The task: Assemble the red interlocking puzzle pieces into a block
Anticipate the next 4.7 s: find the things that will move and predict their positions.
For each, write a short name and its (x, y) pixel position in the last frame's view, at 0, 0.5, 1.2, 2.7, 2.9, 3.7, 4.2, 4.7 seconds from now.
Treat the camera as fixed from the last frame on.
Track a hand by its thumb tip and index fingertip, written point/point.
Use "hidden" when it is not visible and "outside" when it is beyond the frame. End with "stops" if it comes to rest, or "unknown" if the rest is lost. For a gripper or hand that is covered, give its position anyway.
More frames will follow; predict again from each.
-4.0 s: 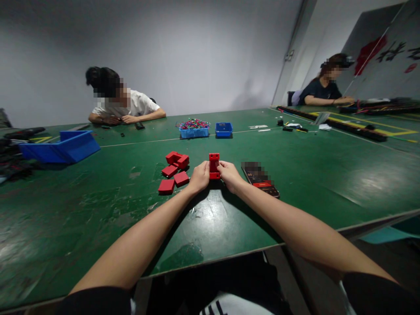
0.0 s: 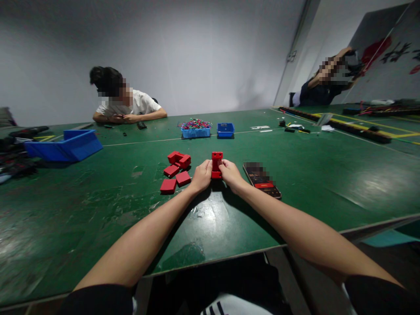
red U-shaped notched puzzle piece: (217, 165) (217, 165) (217, 165) (222, 160) (222, 160) (223, 161) (220, 159) (222, 156)
left hand: (212, 162)/(213, 170) (212, 162)/(213, 170) (212, 162)/(213, 170) (215, 161)/(219, 162) (216, 162)/(219, 161) (222, 167)/(220, 162) (218, 162)/(216, 163) (216, 163)/(217, 164)
right hand: (217, 163)/(214, 166) (217, 162)/(214, 167) (217, 164)/(214, 166) (222, 158)/(219, 157) (223, 158)/(220, 156) (223, 156)/(220, 157) (222, 154)/(221, 155) (218, 157)/(217, 160)

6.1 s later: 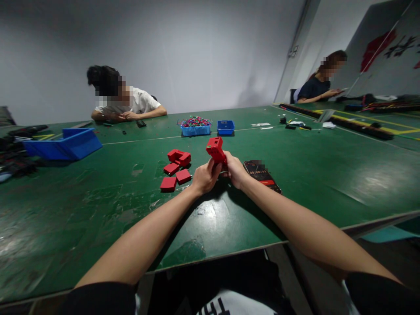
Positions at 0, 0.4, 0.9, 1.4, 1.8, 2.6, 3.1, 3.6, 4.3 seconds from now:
red U-shaped notched puzzle piece: (217, 151) (215, 152) (210, 160) (213, 159) (217, 156) (223, 161) stops
left hand: (219, 165)/(218, 164) (219, 164)/(218, 164) (217, 165)/(217, 180) (220, 165)/(219, 178) (222, 169)/(219, 177) (222, 177)/(219, 173) (216, 177)/(204, 168) (221, 178)/(222, 164) (229, 176)/(227, 159)
right hand: (220, 151)/(218, 158) (222, 149)/(220, 159) (215, 153)/(220, 157) (212, 159)/(219, 154) (221, 148)/(223, 150) (232, 145)/(228, 151) (231, 146)/(228, 152) (234, 144)/(228, 150) (230, 145)/(223, 151)

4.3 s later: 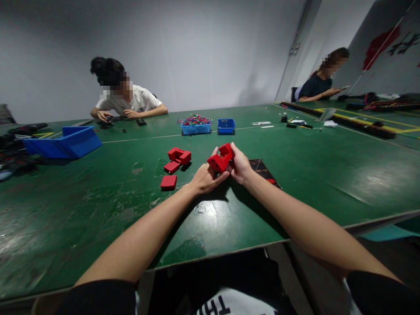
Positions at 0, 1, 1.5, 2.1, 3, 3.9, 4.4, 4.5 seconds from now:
red U-shaped notched puzzle piece: (221, 159) (219, 163) (210, 160) (209, 160) (215, 163) (219, 165) stops
flat red puzzle block: hidden hidden (226, 166) (226, 162) (225, 150) (231, 151) stops
left hand: (230, 174)/(227, 158) (227, 176)/(216, 148) (220, 169)/(205, 148) (219, 170)/(204, 149) (224, 177)/(213, 151) (228, 179)/(217, 153) stops
right hand: (230, 143)/(224, 149) (222, 151)/(220, 150) (223, 168)/(219, 159) (223, 166)/(223, 151) (225, 146)/(229, 140) (233, 146)/(229, 143) (239, 139)/(229, 142) (236, 137)/(229, 142)

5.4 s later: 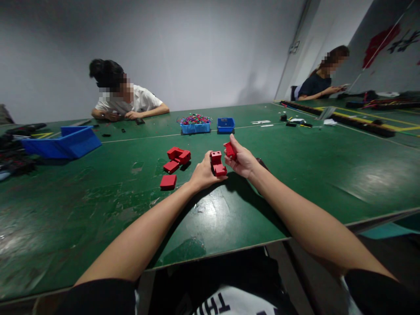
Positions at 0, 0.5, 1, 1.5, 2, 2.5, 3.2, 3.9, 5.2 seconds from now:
flat red puzzle block: (230, 151) (234, 150) (234, 151) (234, 150) (228, 145) (220, 151) (226, 149) (224, 153) (220, 158)
right hand: (227, 135)/(226, 145) (232, 137)/(227, 146) (233, 134)/(227, 145) (235, 140)/(227, 142) (217, 145)/(219, 142) (211, 164)/(211, 148) (215, 148)/(224, 150) (222, 147)/(228, 148) (214, 151)/(225, 155)

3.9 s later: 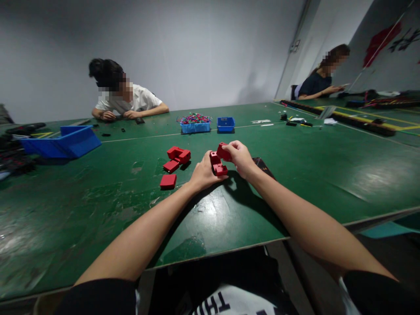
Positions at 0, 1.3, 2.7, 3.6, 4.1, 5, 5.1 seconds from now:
left hand: (227, 178)/(215, 153) (225, 175)/(213, 147) (225, 175)/(213, 147) (225, 175)/(213, 147) (225, 176)/(214, 147) (223, 161)/(216, 150) (222, 160)/(215, 150)
right hand: (222, 146)/(228, 148) (214, 150)/(225, 155) (214, 151)/(224, 157) (216, 149)/(225, 156) (219, 141)/(224, 149) (213, 151)/(215, 152) (214, 149)/(215, 152)

